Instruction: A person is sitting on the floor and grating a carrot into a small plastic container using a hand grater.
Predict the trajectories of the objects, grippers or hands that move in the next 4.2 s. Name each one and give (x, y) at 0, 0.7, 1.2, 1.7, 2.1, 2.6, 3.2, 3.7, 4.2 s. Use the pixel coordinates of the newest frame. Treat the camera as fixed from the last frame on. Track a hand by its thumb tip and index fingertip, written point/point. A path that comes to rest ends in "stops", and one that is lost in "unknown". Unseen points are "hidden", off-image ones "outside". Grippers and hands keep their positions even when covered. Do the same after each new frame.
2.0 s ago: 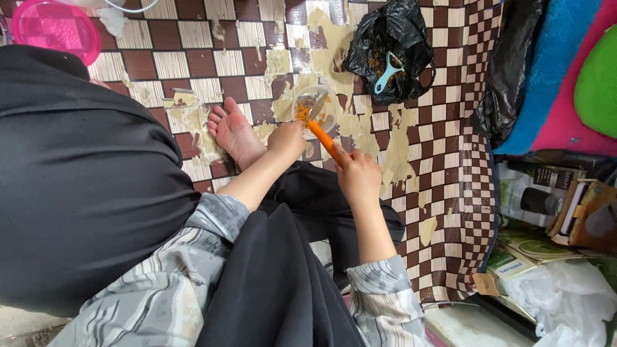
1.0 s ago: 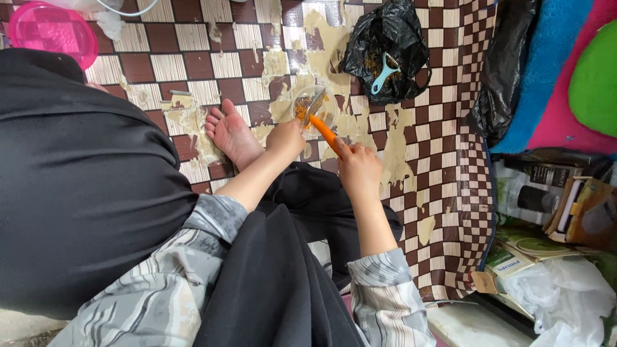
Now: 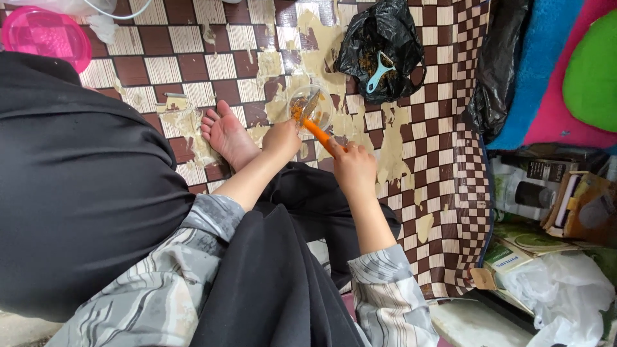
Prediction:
left hand: (295, 133)/(293, 134) (296, 135)/(292, 135) (297, 134)/(298, 135) (299, 143)/(296, 140) (300, 147)/(295, 139) (301, 145)/(301, 138) (299, 143)/(297, 137) (301, 143)/(297, 137) (304, 143)/(303, 138)
right hand: (338, 156)/(332, 140) (337, 160)/(336, 140) (323, 154)/(324, 155) (322, 152)/(329, 141) (317, 150)/(325, 140) (322, 149)/(329, 138) (315, 155)/(323, 142) (320, 147)/(327, 136) (326, 145)/(333, 134)

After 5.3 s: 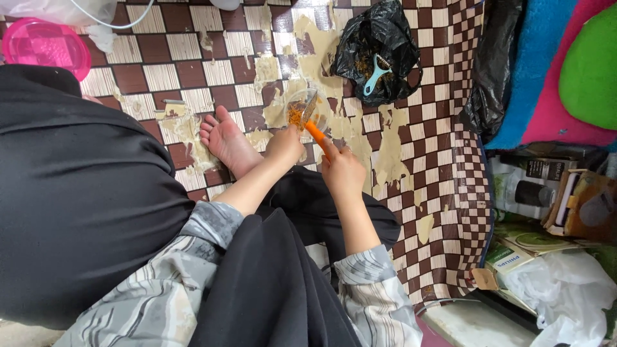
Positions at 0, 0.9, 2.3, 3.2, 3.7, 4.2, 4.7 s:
orange carrot: (320, 139) (328, 139) (308, 143) (312, 143) (330, 141) (320, 137) (314, 146)
metal hand grater: (308, 109) (308, 113) (318, 128) (305, 120) stops
left hand: (297, 145)/(295, 140) (298, 141)/(295, 138) (312, 135)/(305, 147) (313, 145)/(306, 151) (305, 147)/(308, 152) (302, 153)/(299, 148) (301, 150)/(298, 148)
right hand: (325, 158)/(327, 139) (327, 156)/(336, 139) (315, 151)/(314, 152) (315, 133)/(316, 140) (323, 156)/(334, 142) (322, 158)/(327, 141) (316, 166)/(321, 149)

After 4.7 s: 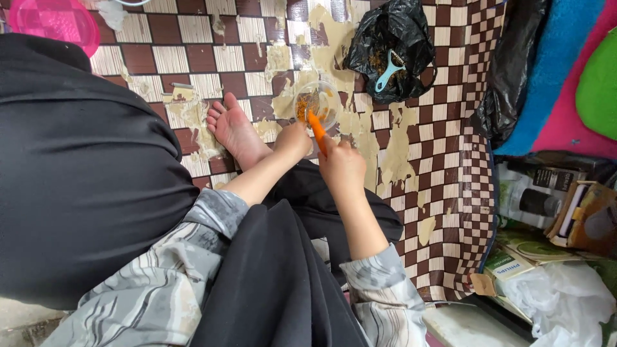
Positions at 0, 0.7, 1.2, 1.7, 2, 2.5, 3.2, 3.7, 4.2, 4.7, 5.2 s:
orange carrot: (320, 134) (324, 123) (326, 130) (324, 127) (320, 131) (340, 116) (332, 130) (335, 128) (342, 135) (333, 135) (337, 129)
metal hand grater: (312, 107) (312, 107) (312, 105) (312, 108) (310, 108) (324, 107) (323, 107) (322, 109) stops
left hand: (306, 138)/(303, 135) (310, 139)/(306, 134) (310, 146)/(306, 142) (309, 143)/(305, 144) (309, 145)/(305, 142) (321, 150)/(320, 147) (316, 147)/(313, 139) (317, 141)/(314, 139) (317, 141)/(319, 147) (314, 149)/(314, 152) (317, 150)/(316, 151)
right hand: (321, 155)/(327, 137) (323, 144)/(331, 127) (329, 149)/(335, 132) (327, 149)/(332, 130) (326, 152)/(330, 135) (340, 137)/(347, 122) (332, 151)/(340, 135) (335, 148)/(343, 130) (344, 157)/(357, 143) (340, 150)/(345, 141) (341, 146)/(347, 136)

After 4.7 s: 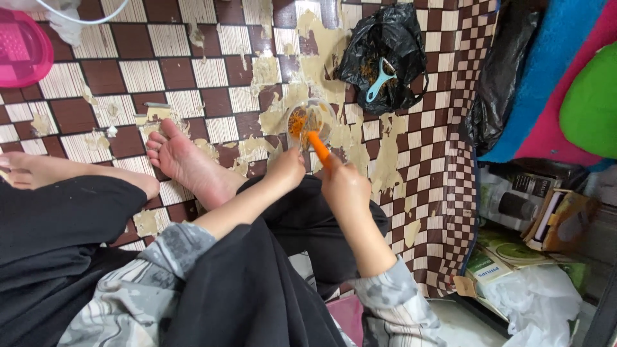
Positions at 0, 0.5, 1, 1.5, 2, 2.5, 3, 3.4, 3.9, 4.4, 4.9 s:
orange carrot: (320, 151) (324, 143) (324, 141) (316, 150) (318, 139) (327, 133) (313, 144) (321, 134) (316, 144) (326, 133) (316, 141)
left hand: (299, 160)/(299, 163) (302, 163)/(301, 163) (307, 167)/(302, 162) (300, 156)/(298, 156) (299, 156)/(299, 155) (306, 161)/(306, 161) (300, 156)/(298, 151) (304, 162)/(299, 160) (301, 160)/(299, 153) (304, 171)/(303, 164) (301, 159)/(300, 154)
right hand: (327, 168)/(333, 157) (327, 162)/(334, 151) (327, 159)/(336, 149) (319, 170)/(327, 156) (320, 160)/(328, 147) (330, 151)/(337, 144) (317, 164)/(324, 150) (325, 155)/(331, 144) (320, 165)/(326, 151) (329, 152)/(334, 144) (319, 158)/(325, 146)

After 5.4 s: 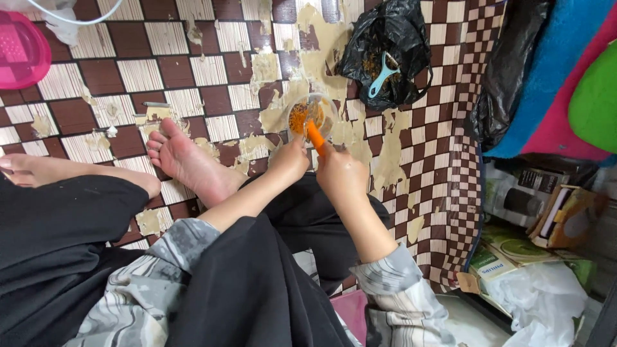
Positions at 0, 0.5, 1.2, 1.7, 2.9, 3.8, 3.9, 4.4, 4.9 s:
orange carrot: (317, 141) (320, 140) (330, 137) (327, 141) (330, 135) (331, 131) (329, 129) (330, 138) (324, 138)
right hand: (319, 157)/(326, 145) (332, 159)/(333, 142) (349, 148)/(340, 139) (344, 152)/(335, 145) (349, 150)/(344, 137) (347, 145)/(342, 133) (347, 145)/(341, 132) (344, 152)/(342, 140) (341, 150)/(332, 141)

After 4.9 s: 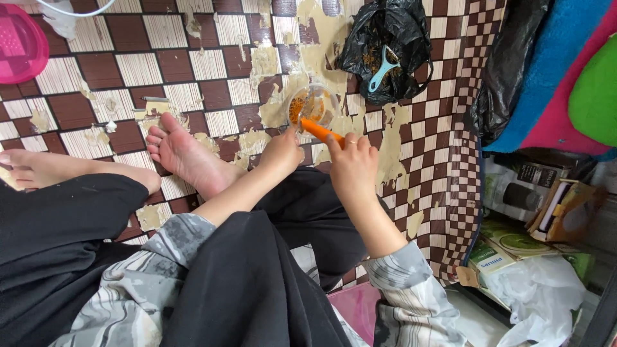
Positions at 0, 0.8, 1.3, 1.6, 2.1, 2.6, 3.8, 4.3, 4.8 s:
right hand: (340, 146)/(331, 137) (327, 157)/(332, 154) (325, 153)/(338, 142) (328, 146)/(340, 136) (323, 143)/(337, 133) (315, 151)/(327, 142) (318, 144)/(333, 133) (314, 145)/(324, 137) (315, 140)/(328, 132)

